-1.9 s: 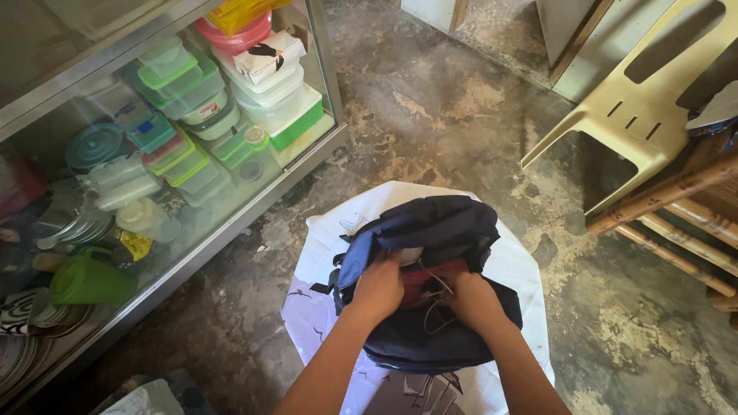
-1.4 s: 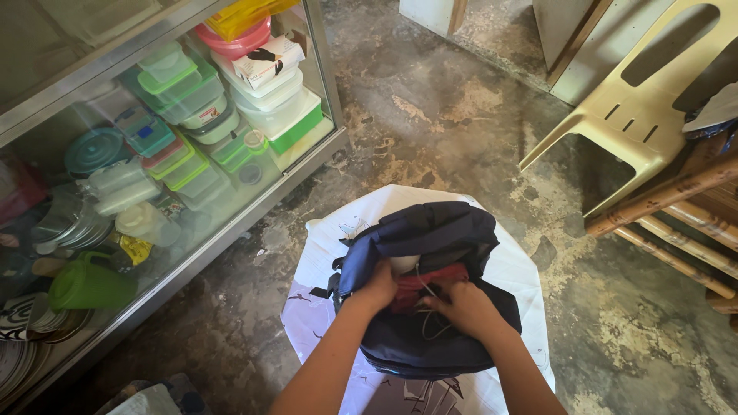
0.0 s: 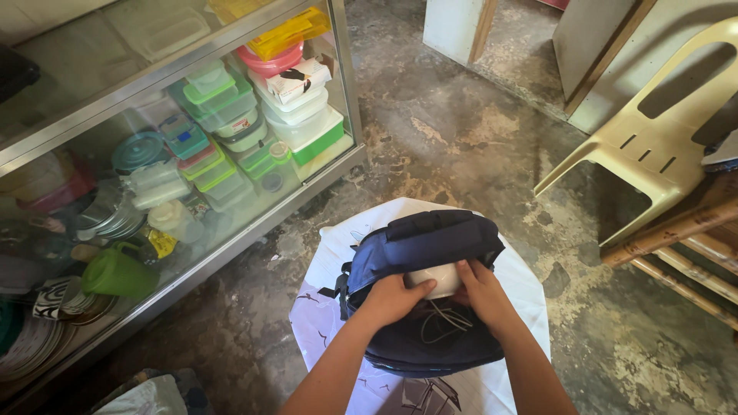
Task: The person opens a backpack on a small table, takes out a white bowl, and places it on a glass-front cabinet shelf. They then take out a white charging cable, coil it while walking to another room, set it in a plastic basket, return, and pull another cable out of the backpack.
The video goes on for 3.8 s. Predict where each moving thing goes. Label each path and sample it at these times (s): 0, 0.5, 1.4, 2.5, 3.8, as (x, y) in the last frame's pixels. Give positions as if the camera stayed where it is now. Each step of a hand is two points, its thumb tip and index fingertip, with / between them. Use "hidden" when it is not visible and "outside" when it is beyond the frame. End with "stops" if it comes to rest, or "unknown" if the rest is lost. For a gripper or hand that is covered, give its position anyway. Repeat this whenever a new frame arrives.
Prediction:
white bowl: (434, 280) (456, 286) (465, 293) (99, 373) outside
left hand: (432, 284)/(412, 268) (423, 275)/(431, 269) (415, 296)/(444, 288) (35, 398)/(92, 366) outside
right hand: (461, 260)/(452, 265) (483, 270)/(472, 267) (487, 256)/(457, 246) (112, 332)/(107, 328) outside/(3, 315)

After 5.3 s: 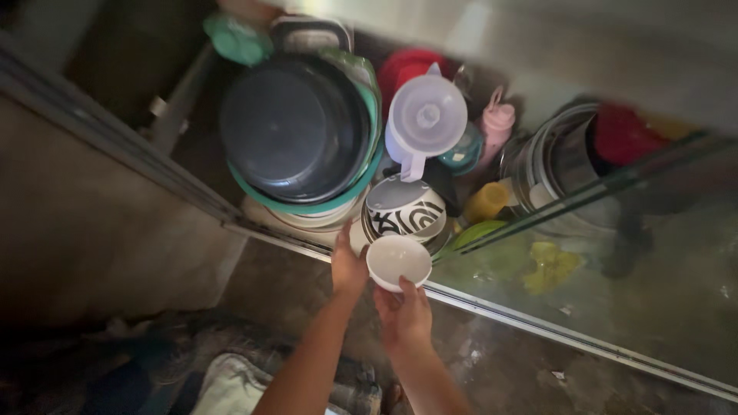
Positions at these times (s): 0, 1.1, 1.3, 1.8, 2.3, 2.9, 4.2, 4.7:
white bowl: (399, 263) (403, 253) (405, 251) (417, 237) (430, 229) stops
left hand: (367, 248)/(347, 220) (385, 230)/(386, 190) (384, 228)/(386, 189) (383, 230)/(385, 190) (385, 232)/(386, 191) (387, 233)/(386, 193) (388, 241)/(393, 188) (389, 254)/(387, 206)
right hand: (405, 280)/(403, 271) (398, 261)/(397, 258) (396, 257)/(400, 258) (405, 236)/(422, 253) (417, 225)/(425, 233) (425, 235)/(418, 233) (412, 236)/(415, 237) (411, 242)/(404, 241)

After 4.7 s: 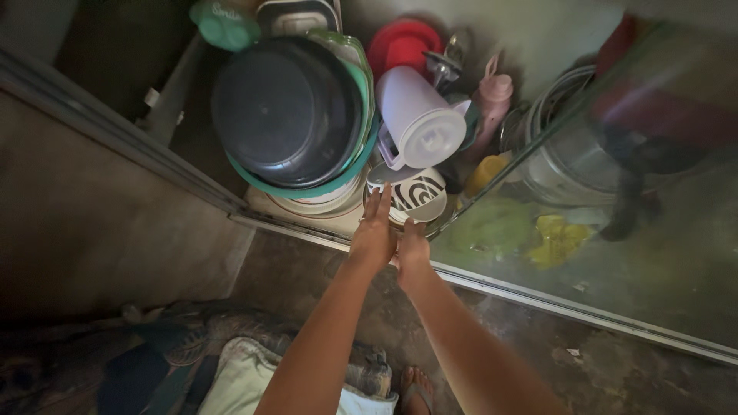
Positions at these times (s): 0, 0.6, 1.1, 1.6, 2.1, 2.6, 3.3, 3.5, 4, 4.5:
left hand: (388, 233)/(383, 185) (380, 250)/(377, 202) (383, 253)/(379, 209) (389, 241)/(379, 209) (396, 250)/(371, 210) (407, 288)/(378, 229) outside/(513, 319) outside/(610, 384) unknown
right hand: (410, 220)/(404, 221) (406, 227)/(405, 226) (403, 227)/(425, 220) (403, 233)/(417, 222) (409, 244)/(424, 216) (415, 290)/(433, 236) outside/(604, 339) outside/(698, 405) unknown

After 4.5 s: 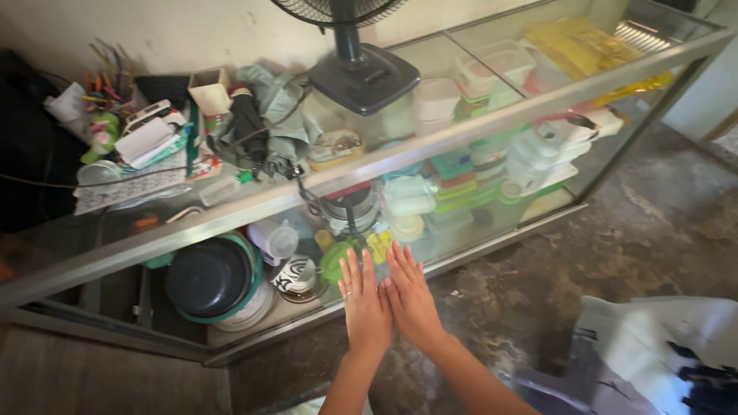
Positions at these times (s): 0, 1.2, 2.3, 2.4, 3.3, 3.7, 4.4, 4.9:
navy blue backpack: (706, 380) (706, 380) (706, 380) (706, 380) (706, 380) (706, 380) outside outside
left hand: (384, 281)/(363, 251) outside/(729, 336) outside outside outside outside outside outside
right hand: (387, 280)/(390, 249) outside outside outside outside outside outside outside

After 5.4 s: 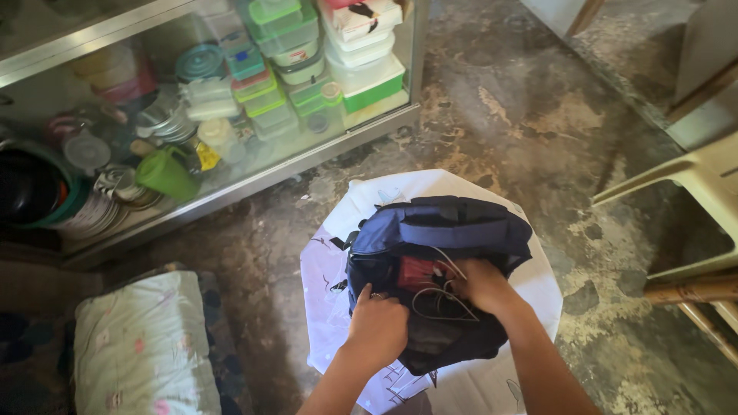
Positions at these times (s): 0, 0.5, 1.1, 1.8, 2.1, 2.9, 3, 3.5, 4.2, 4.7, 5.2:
white charging cable with black plug: (443, 290) (461, 279) (444, 273) (451, 274) (443, 274) (440, 272) (438, 271) (439, 275) (453, 273) (448, 266) (451, 257)
dark red pouch: (427, 273) (441, 269) (458, 294) stops
left hand: (396, 325)/(395, 325) (424, 292)/(425, 279) (428, 302)/(417, 274) (426, 322)/(415, 319) (394, 308)/(394, 303) (427, 295)/(426, 273) (414, 292)/(424, 273) (401, 292)/(406, 280) (435, 300)/(414, 263) (426, 301)/(413, 291) (432, 285)/(405, 243)
right hand: (453, 286)/(448, 274) (458, 273)/(457, 273) (456, 274)/(449, 275) (460, 260)/(452, 254) (458, 261)/(454, 258) (459, 262)/(446, 258) (459, 263)/(444, 259) (459, 268)/(453, 254) (454, 260)/(460, 258) (469, 241)/(459, 230) (464, 232)/(460, 233)

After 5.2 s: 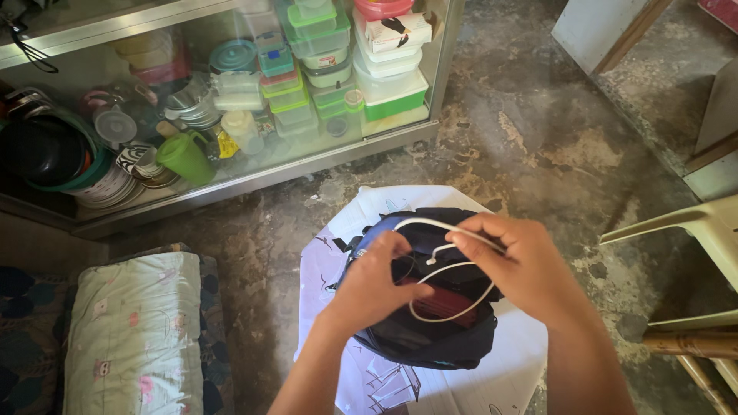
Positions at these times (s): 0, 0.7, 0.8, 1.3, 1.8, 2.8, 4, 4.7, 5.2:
white charging cable with black plug: (444, 265) (459, 277) (455, 272) (439, 240) (461, 210) (486, 193) (483, 248) (467, 295) (460, 236)
left hand: (423, 292)/(402, 248) (427, 281)/(427, 261) (422, 276)/(423, 257) (414, 251)/(412, 237) (389, 219)/(416, 218) (412, 231)/(431, 238) (467, 257)/(481, 245) (449, 291)/(454, 297) (465, 245)/(462, 199)
right hand: (460, 243)/(456, 244) (512, 219)/(491, 214) (515, 215)/(493, 221) (465, 277)/(456, 269) (580, 200)/(543, 201) (574, 194)/(576, 186) (559, 229)/(540, 261) (624, 224)/(601, 220) (542, 268)/(528, 264)

